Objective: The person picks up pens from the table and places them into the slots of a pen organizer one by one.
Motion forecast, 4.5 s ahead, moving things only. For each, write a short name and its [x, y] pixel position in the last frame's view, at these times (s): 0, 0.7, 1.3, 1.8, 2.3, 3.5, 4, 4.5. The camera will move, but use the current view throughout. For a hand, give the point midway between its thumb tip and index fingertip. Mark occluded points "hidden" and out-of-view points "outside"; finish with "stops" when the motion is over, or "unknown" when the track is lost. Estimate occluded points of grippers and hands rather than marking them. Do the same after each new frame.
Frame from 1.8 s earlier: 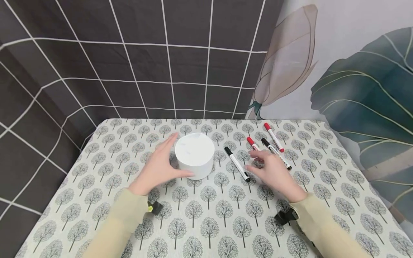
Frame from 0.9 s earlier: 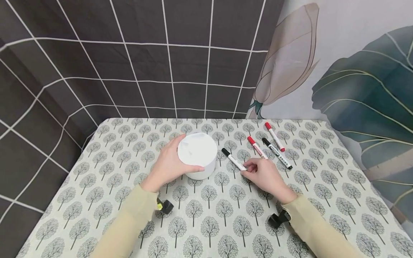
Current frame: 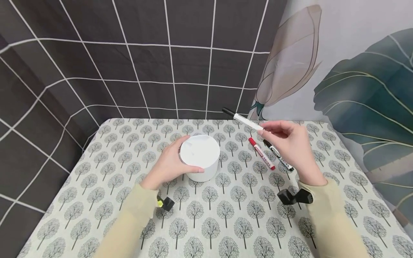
black-capped marker: [245, 120] [230, 132] [215, 142] [212, 141] stops
black-capped marker: [277, 155] [277, 155] [277, 155] [277, 155] [277, 155] [276, 152] [277, 151] [275, 133]
right hand: [263, 129] [244, 123] [218, 132] [220, 130] [261, 129] [289, 162] [290, 161] [290, 144]

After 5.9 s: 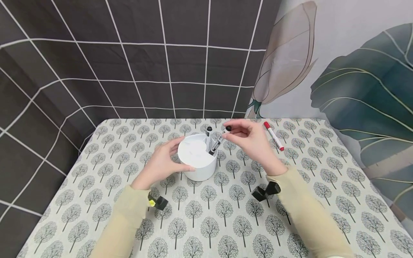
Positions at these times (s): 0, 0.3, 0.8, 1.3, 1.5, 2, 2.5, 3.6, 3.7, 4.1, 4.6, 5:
black-capped marker: [219, 141] [215, 143] [197, 132] stops
red-capped marker: [259, 152] [259, 152] [259, 152] [259, 152] [259, 152] [258, 150] [259, 150] [249, 127] [247, 127] [239, 131] [228, 135] [217, 144]
right hand: [226, 131] [217, 137] [225, 137] [261, 144] [268, 151] [269, 160] [272, 160] [267, 125] [266, 123] [256, 121] [241, 122] [224, 132]

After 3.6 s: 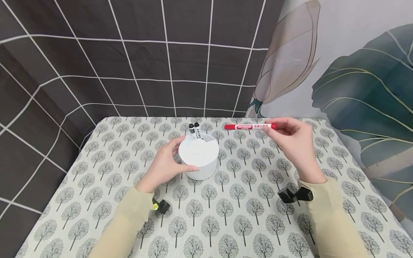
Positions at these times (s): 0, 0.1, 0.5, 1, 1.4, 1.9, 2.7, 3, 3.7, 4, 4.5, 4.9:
red-capped marker: [250, 127] [249, 127] [241, 131] [230, 134] [218, 144] [214, 147] stops
right hand: [269, 125] [268, 123] [259, 121] [243, 121] [226, 131] [219, 137] [243, 136] [263, 135] [284, 138] [285, 140] [280, 143] [283, 140]

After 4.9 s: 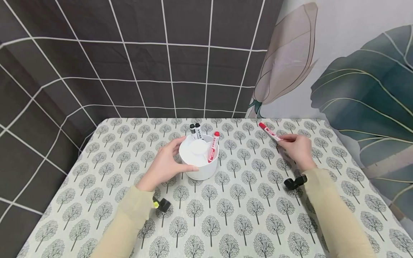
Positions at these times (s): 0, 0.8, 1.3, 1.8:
red-capped marker: [272, 134] [272, 123] [262, 127] [243, 133]
right hand: [282, 140] [288, 127] [277, 125] [256, 128]

